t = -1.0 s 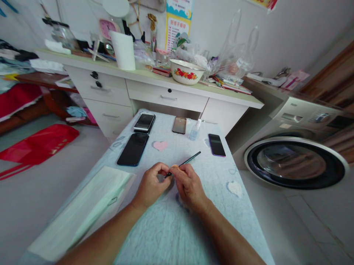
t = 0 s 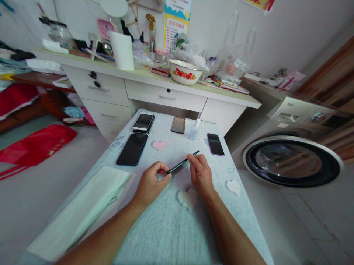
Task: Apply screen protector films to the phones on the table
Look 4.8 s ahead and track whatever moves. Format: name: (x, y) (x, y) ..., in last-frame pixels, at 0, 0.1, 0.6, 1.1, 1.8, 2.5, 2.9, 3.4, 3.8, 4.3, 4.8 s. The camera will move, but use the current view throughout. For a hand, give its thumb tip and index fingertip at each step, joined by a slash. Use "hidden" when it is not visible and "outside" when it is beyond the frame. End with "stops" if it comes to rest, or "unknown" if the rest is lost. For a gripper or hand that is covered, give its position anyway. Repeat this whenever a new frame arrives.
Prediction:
right hand: (192, 163)/(185, 156) (188, 165)/(181, 157) (175, 175)/(165, 171) (190, 165)/(182, 158) (182, 169)/(173, 163) (182, 169)/(174, 163) (178, 171)/(170, 167) (198, 158)/(192, 152) (197, 158)/(192, 152) (180, 170)/(171, 166) (179, 171)/(170, 167)

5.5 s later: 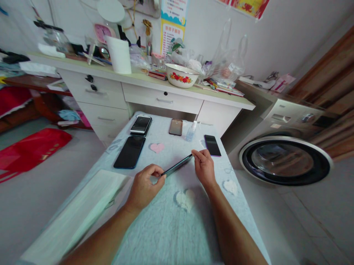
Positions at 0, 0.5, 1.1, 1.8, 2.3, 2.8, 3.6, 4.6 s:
right hand: (196, 156)/(191, 151) (173, 173)/(166, 174) (189, 160)/(182, 157) (196, 153)/(192, 152) unknown

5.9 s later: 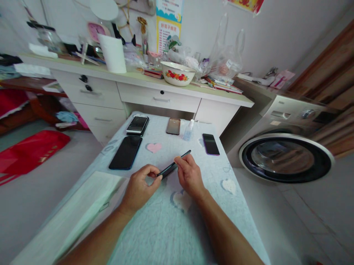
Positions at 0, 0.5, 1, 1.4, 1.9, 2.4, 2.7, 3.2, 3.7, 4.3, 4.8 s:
right hand: (180, 166)/(172, 161) (180, 167)/(173, 162) (189, 159)/(182, 155) (177, 168)/(169, 163) (167, 177)/(159, 176) (166, 177)/(158, 176) (167, 176)/(159, 176) (167, 177)/(158, 175) (167, 178)/(159, 176) (168, 178)/(159, 175) (174, 172)/(165, 169)

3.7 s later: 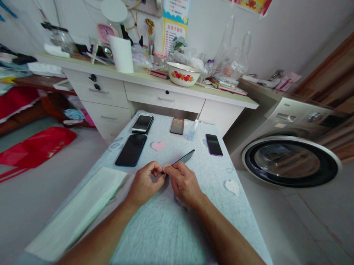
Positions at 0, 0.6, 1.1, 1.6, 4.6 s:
left hand: (162, 174)/(161, 175) (162, 175)/(161, 176) (162, 175)/(160, 175) (163, 175)/(162, 174) (161, 167)/(161, 164)
right hand: (172, 175)/(164, 173) (172, 175)/(164, 173) (179, 171)/(170, 167) (192, 159)/(186, 153) unknown

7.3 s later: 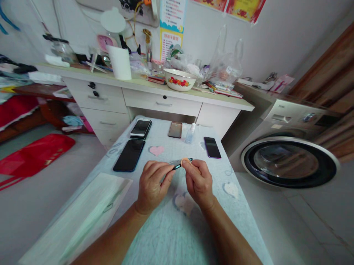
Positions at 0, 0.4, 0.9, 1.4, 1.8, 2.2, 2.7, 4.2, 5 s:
right hand: (189, 171)/(183, 161) (192, 169)/(186, 158) (185, 175)/(178, 164) (188, 171)/(182, 160) (182, 176)/(177, 165) (187, 172)/(181, 161) (184, 175)/(178, 164) (192, 167)/(188, 156) (183, 175)/(179, 164)

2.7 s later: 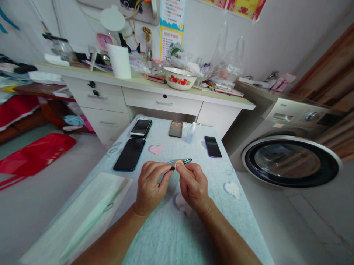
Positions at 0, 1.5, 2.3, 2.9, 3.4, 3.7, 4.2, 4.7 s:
dark teal-edged smartphone: (175, 163) (175, 163) (175, 163) (175, 164) (176, 164) (176, 164) (178, 164) (183, 163)
right hand: (184, 175)/(177, 164) (192, 166)/(188, 156) (183, 175)/(179, 163) (191, 167)/(188, 156) (190, 162)/(187, 156) (189, 162)/(185, 158) (192, 163)/(187, 158) (185, 170)/(176, 167)

